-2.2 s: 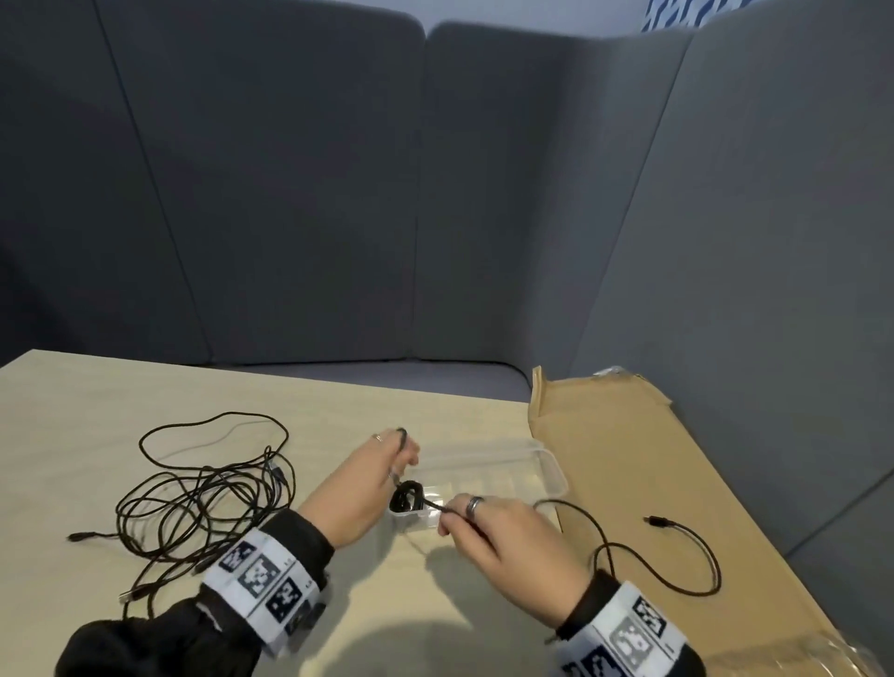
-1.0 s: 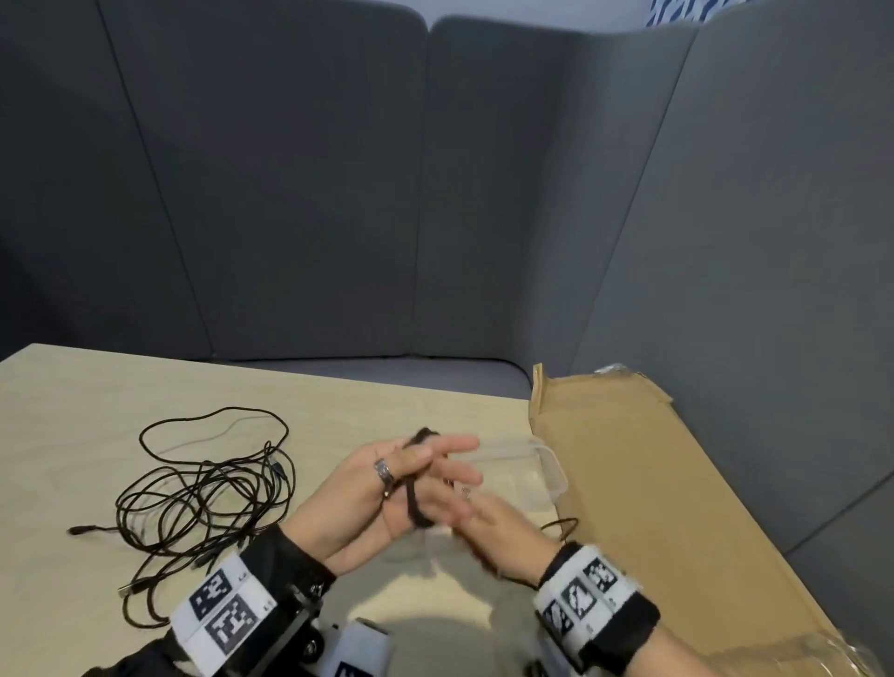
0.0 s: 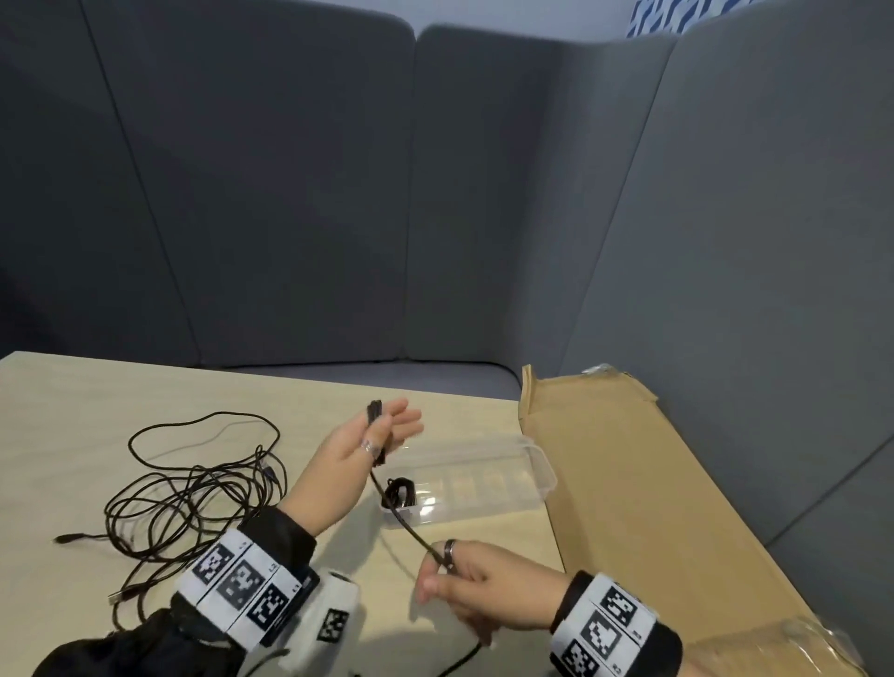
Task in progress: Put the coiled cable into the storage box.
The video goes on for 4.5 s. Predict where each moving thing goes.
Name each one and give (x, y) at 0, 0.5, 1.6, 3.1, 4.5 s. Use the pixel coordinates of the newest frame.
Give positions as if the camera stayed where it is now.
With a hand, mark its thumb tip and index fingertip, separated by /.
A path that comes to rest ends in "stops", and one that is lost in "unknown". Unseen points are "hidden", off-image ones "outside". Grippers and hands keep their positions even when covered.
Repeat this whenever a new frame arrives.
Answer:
black USB cable: (380, 454) (388, 448) (412, 468) (429, 473) (430, 488)
left hand: (389, 417)/(414, 405) (409, 406)/(441, 419) (422, 464)/(433, 483) (417, 428)/(438, 443) (418, 427)/(425, 449)
right hand: (422, 575)/(426, 594) (441, 517)/(444, 519) (427, 519)/(429, 504) (440, 482)/(441, 470) (401, 478)/(408, 468)

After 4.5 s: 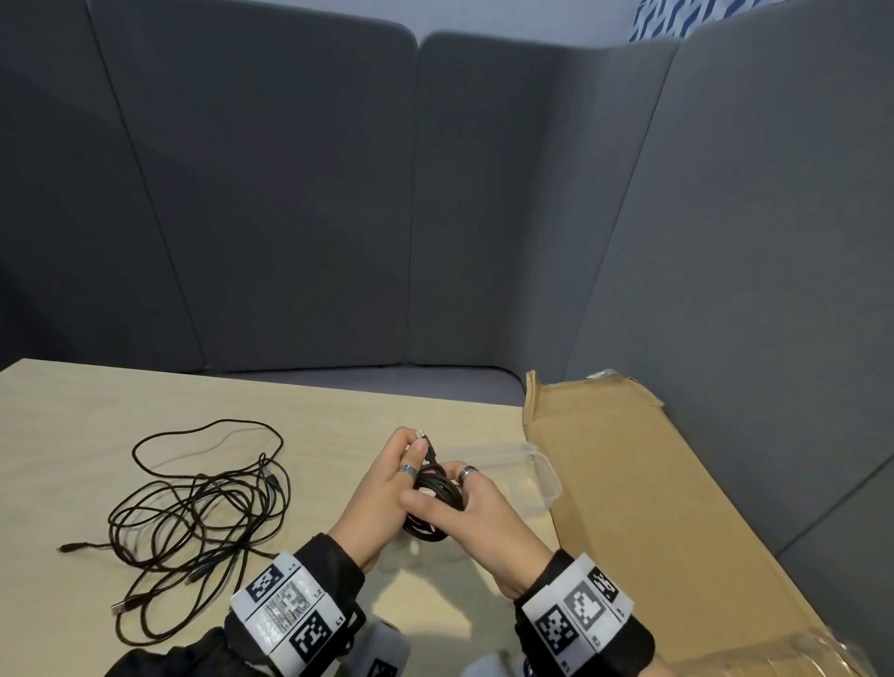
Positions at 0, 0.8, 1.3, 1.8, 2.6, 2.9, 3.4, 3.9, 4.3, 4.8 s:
black USB cable: (433, 500) (423, 488) (410, 475) (419, 481) (418, 475) (419, 468) (421, 456) (432, 470) (421, 504) (427, 529)
left hand: (421, 438)/(428, 460) (441, 483)/(442, 453) (423, 462)/(431, 455) (431, 462)/(420, 461) (437, 460)/(417, 465) (444, 465)/(413, 462) (445, 492)/(423, 447) (443, 521)/(426, 459) (447, 519)/(431, 458) (460, 551)/(460, 536)
right hand: (404, 490)/(411, 479) (455, 490)/(447, 486) (455, 497)/(439, 493) (469, 446)/(447, 452) (441, 461)/(448, 449) (443, 446)/(438, 450) (446, 441)/(450, 433) (451, 452)/(440, 454) (431, 484)/(429, 484) (429, 516)/(430, 532)

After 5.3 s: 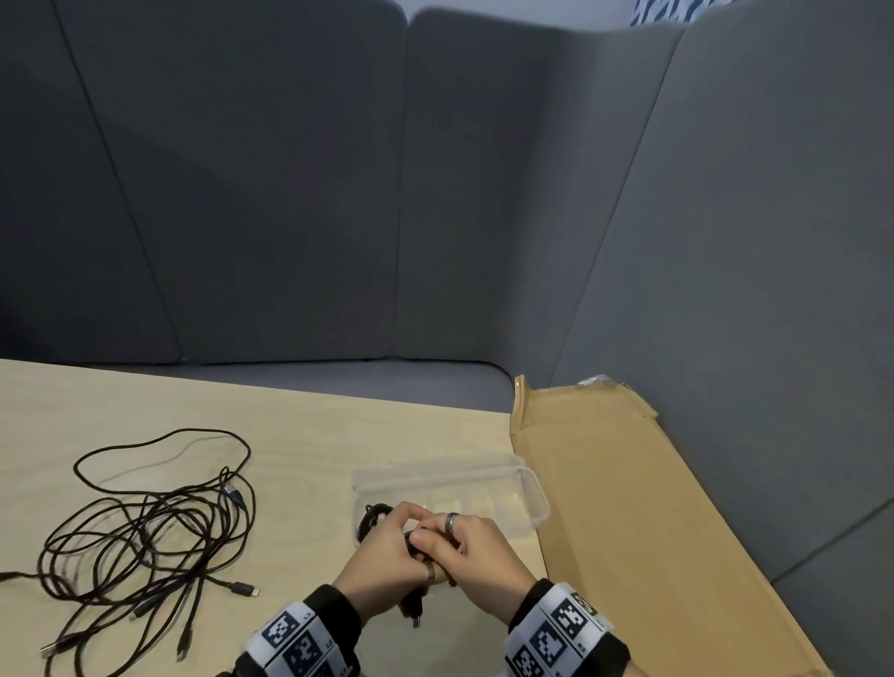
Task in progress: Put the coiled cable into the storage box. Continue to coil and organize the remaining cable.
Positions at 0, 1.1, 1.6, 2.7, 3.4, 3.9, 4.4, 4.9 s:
black USB cable: (415, 556) (415, 509) (416, 517) (415, 510) (405, 518) (409, 526) (413, 534) (413, 534)
long black USB cable: (154, 537) (154, 537) (154, 537) (154, 537) (185, 522) (272, 517) (423, 597) (554, 649)
left hand: (444, 571)/(435, 530) (423, 521)/(413, 495) (411, 567)/(415, 507) (411, 548)/(428, 533) (185, 524)/(195, 523) (228, 426)/(248, 437) (241, 367)/(263, 376) (234, 323)/(259, 334)
right hand: (413, 532)/(407, 545) (417, 485)/(425, 496) (416, 548)/(429, 528) (435, 520)/(442, 530) (396, 534)/(381, 536) (281, 502)/(281, 521) (421, 471)/(421, 441) (565, 473)/(584, 469)

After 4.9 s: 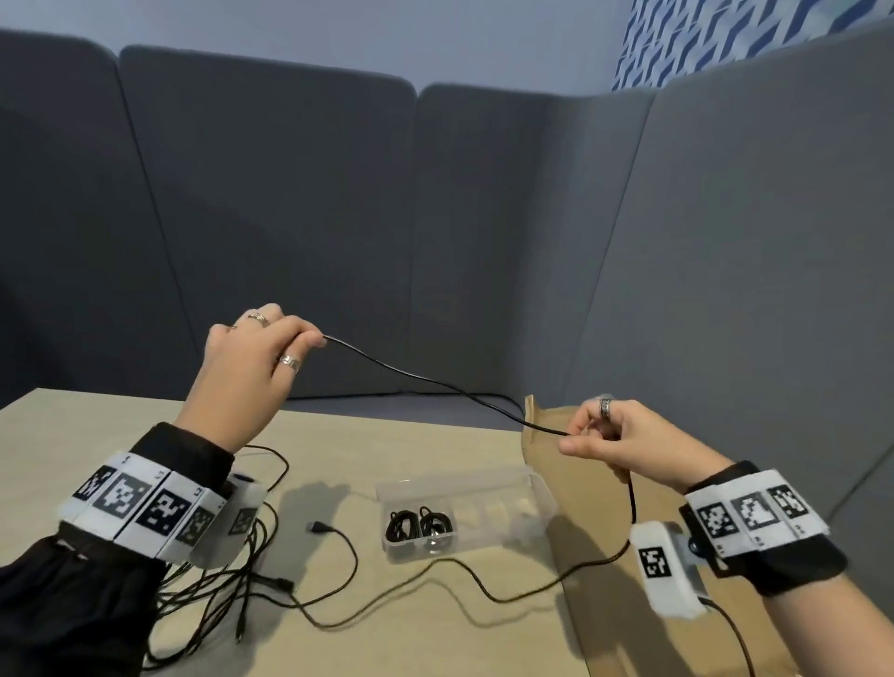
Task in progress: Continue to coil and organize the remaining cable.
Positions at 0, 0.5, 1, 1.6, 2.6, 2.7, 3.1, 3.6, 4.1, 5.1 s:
long black USB cable: (552, 584) (550, 591) (420, 494) (425, 492) (442, 498) (433, 481) (429, 448) (451, 447) (387, 467) (382, 454)
left hand: (307, 332)/(320, 343) (312, 354)/(317, 383) (414, 389)/(427, 358) (450, 429)/(484, 427) (417, 387)/(451, 365) (368, 365)/(394, 337) (298, 356)/(302, 327) (417, 457)/(417, 509) (384, 387)/(381, 357) (413, 458)/(403, 458)
right hand: (556, 448)/(574, 447) (545, 491)/(566, 424) (384, 545)/(387, 549) (436, 511)/(422, 516) (442, 570)/(433, 570) (460, 573)/(456, 580) (536, 493)/(555, 495) (555, 382)/(558, 418) (420, 600)/(420, 606) (452, 495)/(453, 501)

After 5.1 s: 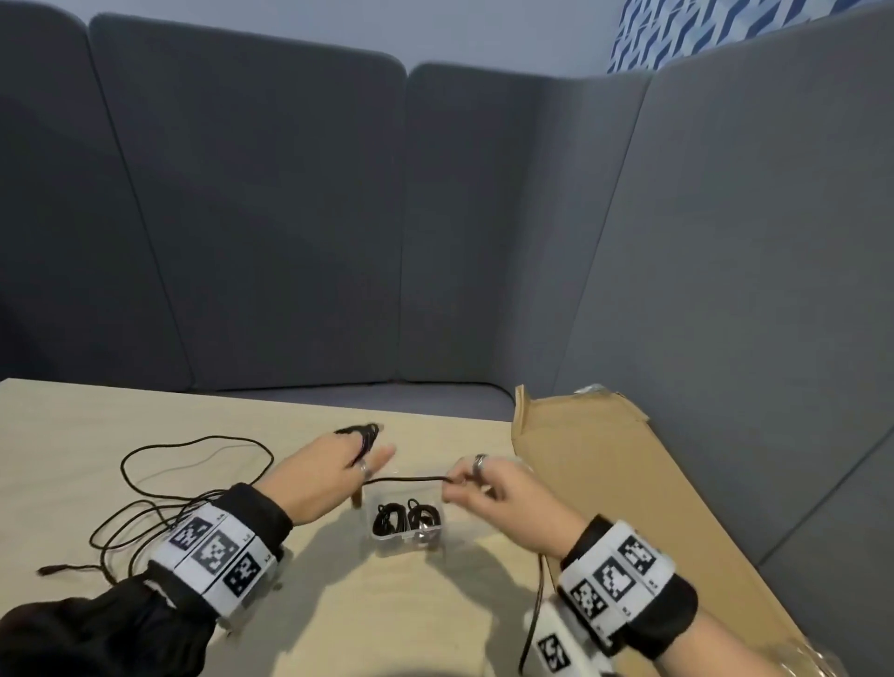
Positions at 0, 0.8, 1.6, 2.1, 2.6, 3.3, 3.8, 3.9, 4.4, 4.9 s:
long black USB cable: (366, 449) (401, 456) (387, 439) (378, 442) (333, 402) (385, 499) (409, 485) (405, 483) (415, 494) (418, 484)
left hand: (398, 453)/(389, 452) (425, 467)/(432, 447) (407, 423)/(411, 406) (399, 419)/(422, 414) (343, 380)/(343, 359) (420, 467)/(430, 511) (413, 455)/(405, 480) (410, 453)/(401, 477) (425, 486)/(422, 501) (419, 448)/(443, 449)
right hand: (438, 492)/(439, 498) (436, 491)/(422, 497) (377, 579)/(389, 573) (435, 505)/(430, 522) (411, 523)/(403, 514) (456, 415)/(462, 431) (427, 469)/(401, 481) (432, 453)/(394, 478) (425, 487)/(421, 493) (476, 443)/(475, 462)

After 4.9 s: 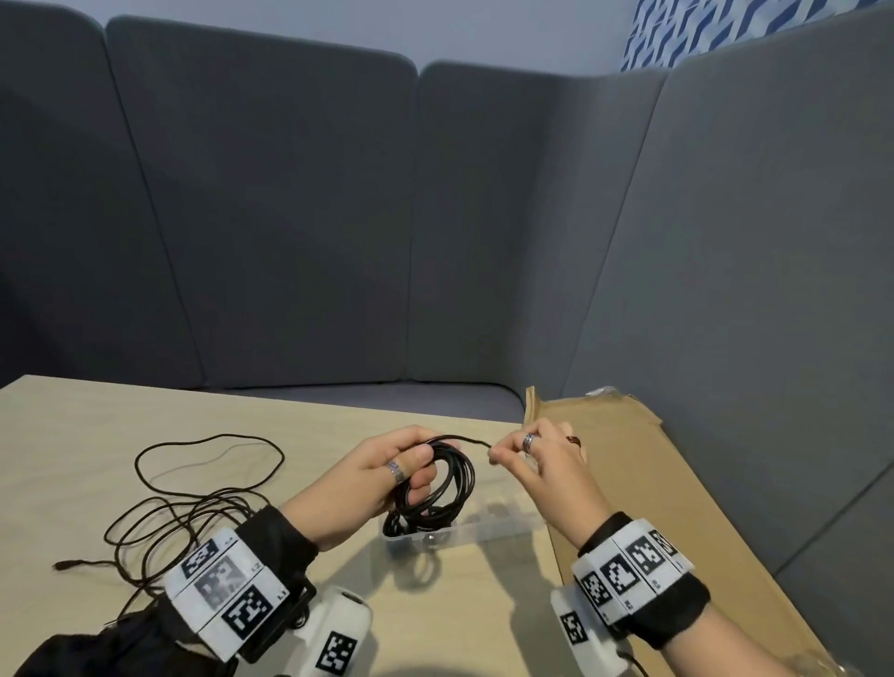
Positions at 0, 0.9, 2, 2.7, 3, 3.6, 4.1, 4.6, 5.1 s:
long black USB cable: (432, 487) (418, 464) (430, 457) (429, 470) (429, 466) (438, 478) (433, 504) (431, 503) (437, 526)
left hand: (433, 451)/(457, 451) (415, 435)/(424, 391) (421, 426)/(427, 424) (462, 515)/(450, 436) (464, 504)/(449, 428) (461, 520)/(456, 442) (460, 536)/(474, 488) (467, 522)/(478, 485) (479, 531)/(480, 514)
right hand: (490, 446)/(489, 465) (447, 464)/(444, 460) (433, 430)/(436, 436) (440, 452)/(432, 453) (442, 454)/(436, 443) (447, 457)/(443, 465) (434, 471)/(433, 484) (440, 475)/(434, 470) (447, 493)/(438, 504)

